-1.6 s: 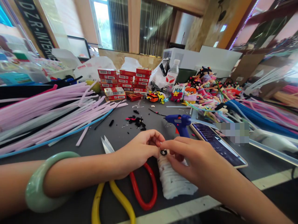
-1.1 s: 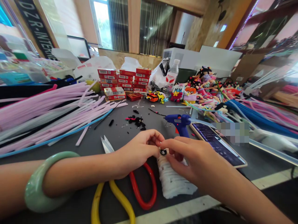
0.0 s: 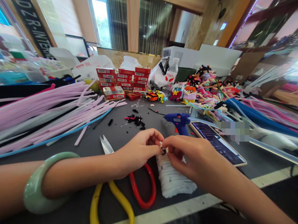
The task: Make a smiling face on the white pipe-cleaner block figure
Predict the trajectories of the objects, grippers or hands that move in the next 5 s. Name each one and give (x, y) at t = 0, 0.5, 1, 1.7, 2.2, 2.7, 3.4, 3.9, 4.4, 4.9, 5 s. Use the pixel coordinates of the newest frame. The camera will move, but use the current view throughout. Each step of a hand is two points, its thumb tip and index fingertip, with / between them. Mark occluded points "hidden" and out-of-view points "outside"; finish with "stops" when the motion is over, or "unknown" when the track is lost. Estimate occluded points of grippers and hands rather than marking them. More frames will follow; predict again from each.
right hand: (171, 152)/(162, 153) (171, 152)/(162, 155) (168, 153)/(161, 158) (171, 149)/(171, 157) (167, 152)/(164, 160) (168, 155)/(165, 161) (170, 152)/(163, 159) (171, 153)/(161, 156) stops

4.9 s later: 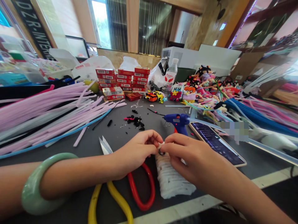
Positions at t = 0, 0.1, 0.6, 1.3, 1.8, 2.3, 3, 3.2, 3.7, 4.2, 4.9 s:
white pipe-cleaner block figure: (171, 174) (171, 174) (172, 174) (172, 174) (172, 175) (173, 170) (167, 155) (165, 153) (165, 153) (163, 152) (160, 150)
left hand: (161, 153)/(162, 145) (161, 154)/(162, 146) (160, 154)/(162, 146) (160, 155)/(162, 146) (161, 158)/(162, 146) (161, 155)/(161, 143) (163, 152)/(155, 128) (163, 149)/(156, 128) (161, 151)/(157, 128) (160, 142)/(154, 124) (144, 101)/(140, 86)
right hand: (170, 154)/(160, 158) (169, 155)/(159, 157) (170, 153)/(159, 156) (171, 151)/(159, 150) (164, 153)/(158, 152) (170, 146)/(167, 145) (163, 150)/(173, 142) (162, 150)/(172, 138) (161, 151)/(173, 135) (161, 153)/(170, 136) (162, 149)/(168, 135)

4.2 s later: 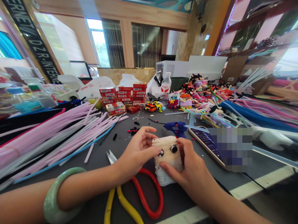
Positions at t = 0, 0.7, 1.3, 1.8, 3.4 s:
left hand: (163, 150)/(156, 134) (145, 116)/(140, 104) (66, 201)/(82, 193) (74, 190)/(78, 200) (155, 140)/(147, 139)
right hand: (165, 160)/(172, 143) (166, 157)/(170, 142) (165, 171)/(166, 168) (163, 205)/(161, 213) (218, 131)/(221, 130)

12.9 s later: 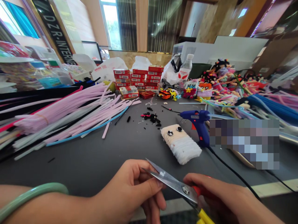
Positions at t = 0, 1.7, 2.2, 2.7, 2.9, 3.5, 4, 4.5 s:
white pipe-cleaner block figure: (181, 144) (181, 144) (181, 144) (181, 144) (181, 144) (179, 142) (192, 150) (193, 157)
red and yellow scissors: hidden hidden (179, 188) (155, 182) (153, 181) (159, 190) stops
left hand: (175, 179)/(166, 186) (181, 201)/(163, 206) (123, 130)/(120, 136) (130, 125)/(131, 128) (132, 129)/(133, 132) (132, 128)/(132, 132) (136, 128)/(135, 132) (150, 134)/(152, 137)

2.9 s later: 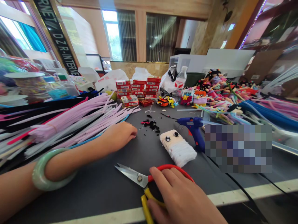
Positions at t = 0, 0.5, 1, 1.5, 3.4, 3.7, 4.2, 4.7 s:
white pipe-cleaner block figure: (177, 147) (176, 146) (187, 154) (189, 161) (197, 159) stops
red and yellow scissors: (154, 185) (159, 194) (159, 194) (159, 194) (159, 194) (159, 194) (159, 194) (158, 189)
left hand: (133, 136)/(134, 139) (134, 135)/(134, 138) (137, 135)/(136, 138) (150, 140)/(151, 143) (192, 192)/(201, 185) (193, 185)/(202, 180) (190, 180)/(198, 175) (178, 164)/(188, 163)
right hand: (157, 195)/(149, 170) (174, 158)/(176, 138) (182, 161)/(189, 139) (181, 189)/(193, 150) unknown

